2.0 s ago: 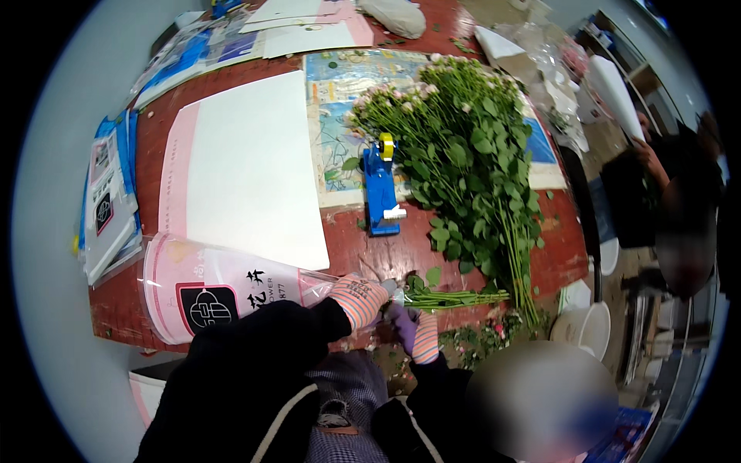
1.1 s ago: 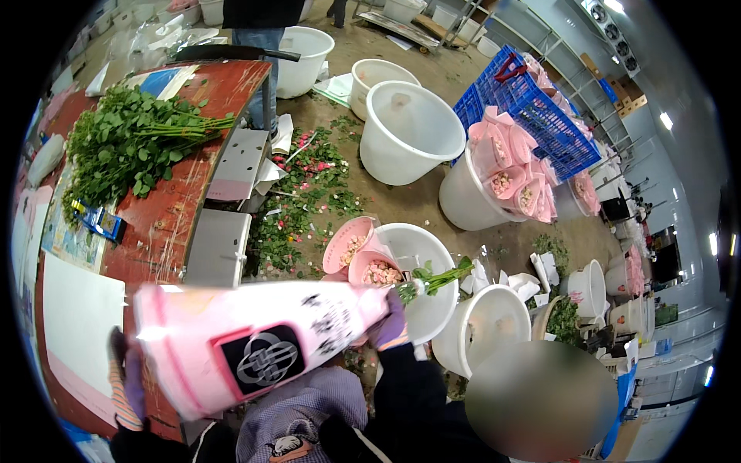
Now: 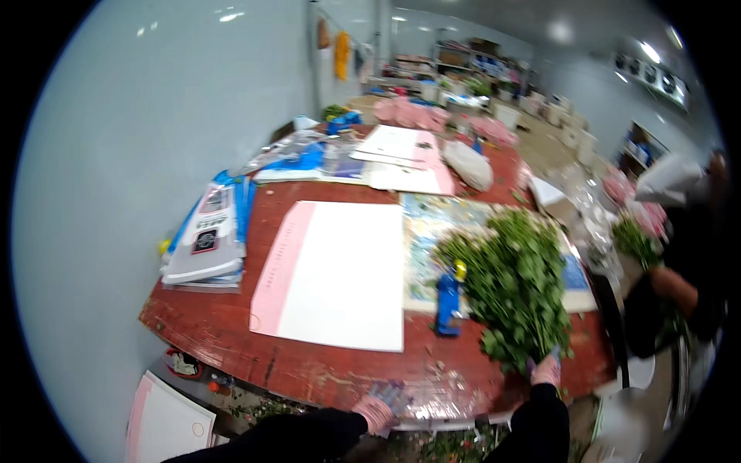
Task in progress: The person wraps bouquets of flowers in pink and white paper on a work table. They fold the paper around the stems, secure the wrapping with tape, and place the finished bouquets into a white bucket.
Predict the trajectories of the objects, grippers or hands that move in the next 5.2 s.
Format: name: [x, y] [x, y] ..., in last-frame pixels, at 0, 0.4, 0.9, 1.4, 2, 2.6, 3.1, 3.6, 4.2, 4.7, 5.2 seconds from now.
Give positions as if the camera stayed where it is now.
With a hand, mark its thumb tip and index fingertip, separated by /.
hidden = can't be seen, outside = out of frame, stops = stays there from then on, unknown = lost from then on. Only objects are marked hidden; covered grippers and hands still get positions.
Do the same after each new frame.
bunch of pale pink roses: [527, 284] [507, 251] [394, 316] [405, 291] [331, 361] [322, 342] [399, 358] [396, 370] [421, 368] [409, 368] [419, 384]
pink and white wrapping paper sheet: [333, 274] [333, 274] [314, 299] [311, 297] [291, 366] [300, 326] [307, 340] [295, 348] [312, 320] [328, 322] [336, 352]
left hand: [397, 417]/[408, 396] [330, 343]/[321, 310] [304, 372]/[305, 364] [298, 346]/[300, 341] [300, 429]/[301, 426] [273, 362]/[274, 360] [336, 367]/[341, 348] [368, 326]/[362, 303] [368, 345]/[372, 342] [267, 320]/[259, 311] [272, 353]/[260, 345]
right hand: [537, 361]/[563, 346] [514, 354]/[520, 348] [430, 391]/[450, 360] [431, 327]/[428, 316] [367, 378]/[359, 346] [389, 369]/[395, 336] [371, 358]/[385, 348] [360, 380]/[357, 371] [373, 372]/[384, 347] [392, 369]/[400, 357] [414, 388]/[422, 378]

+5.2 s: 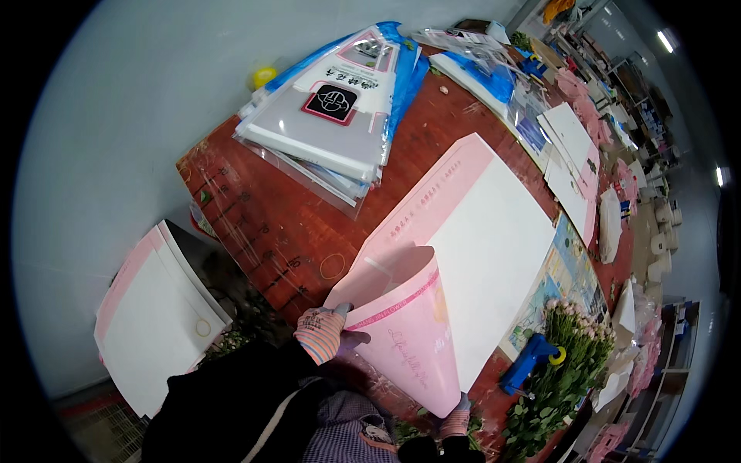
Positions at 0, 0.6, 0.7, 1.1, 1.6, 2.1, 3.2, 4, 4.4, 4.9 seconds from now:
bunch of pale pink roses: [461, 426] [465, 425] [465, 421] [479, 420] hidden hidden [477, 420] [478, 419] hidden hidden
pink and white wrapping paper sheet: [408, 333] [402, 333] [397, 330] [407, 331] [417, 332] [398, 325] [429, 352] [403, 323] [378, 332] [441, 348]
clear printed plastic sleeve: [332, 101] [332, 101] [332, 101] [332, 101] [332, 101] [332, 101] [332, 101] [332, 101] [334, 97] [313, 96]
left hand: [363, 340]/[346, 308] [351, 332]/[342, 320] [346, 332]/[339, 318] [397, 369]/[418, 340] [409, 375]/[439, 344] [408, 369]/[439, 344] [405, 376]/[427, 361] [412, 375]/[435, 360] [294, 163]/[299, 151] [281, 154]/[286, 142]
right hand: [439, 399]/[449, 392] [431, 408]/[450, 393] [432, 405]/[449, 389] [441, 400]/[450, 385] [465, 370]/[474, 357] [467, 366]/[470, 358] [504, 404]/[500, 404] [429, 374]/[445, 371] [403, 407]/[415, 383] [413, 436]/[432, 419]

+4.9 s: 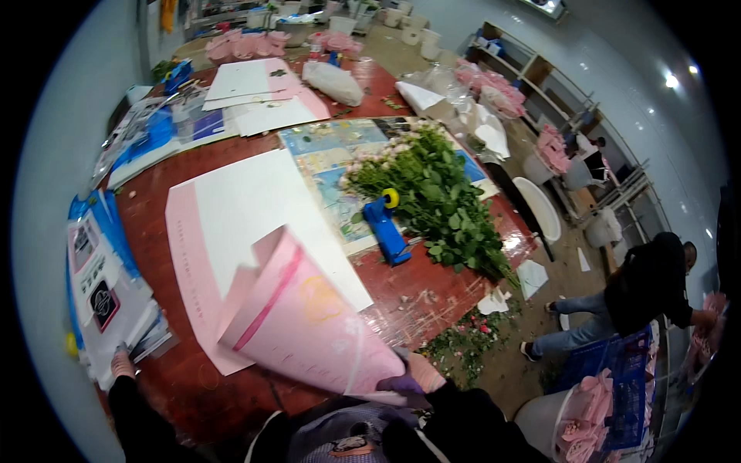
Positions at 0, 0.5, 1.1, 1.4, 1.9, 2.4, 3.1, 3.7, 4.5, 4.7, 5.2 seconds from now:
bunch of pale pink roses: hidden hidden [429, 309] [427, 310] [379, 329] [329, 326] [241, 403] [332, 358] [395, 317] [393, 312] [418, 306]
pink and white wrapping paper sheet: [313, 324] [370, 295] [567, 271] [532, 290] [503, 307] [438, 321] [421, 313] [277, 260] [300, 253] [276, 297] [282, 313]
clear printed plastic sleeve: [102, 299] [125, 294] [243, 343] [256, 339] [230, 321] [223, 316] [371, 336] [278, 261] [309, 259] [287, 300] [290, 316]
left hand: [132, 353]/[125, 344] [152, 329]/[143, 335] [323, 329]/[300, 325] [316, 328]/[314, 331] [304, 309]/[296, 308] [291, 315]/[278, 318] [189, 409]/[169, 396] [364, 409]/[350, 404] [408, 349]/[405, 339] [427, 333]/[439, 307] [419, 305]/[416, 305]
right hand: [386, 386]/[388, 357] [421, 364]/[419, 338] [565, 304]/[556, 285] [505, 302]/[503, 295] [461, 330]/[457, 320] [485, 315]/[478, 311] [492, 274]/[481, 272] [348, 349]/[347, 352] [412, 342]/[414, 332] [427, 342]/[431, 328] [445, 309]/[443, 296]

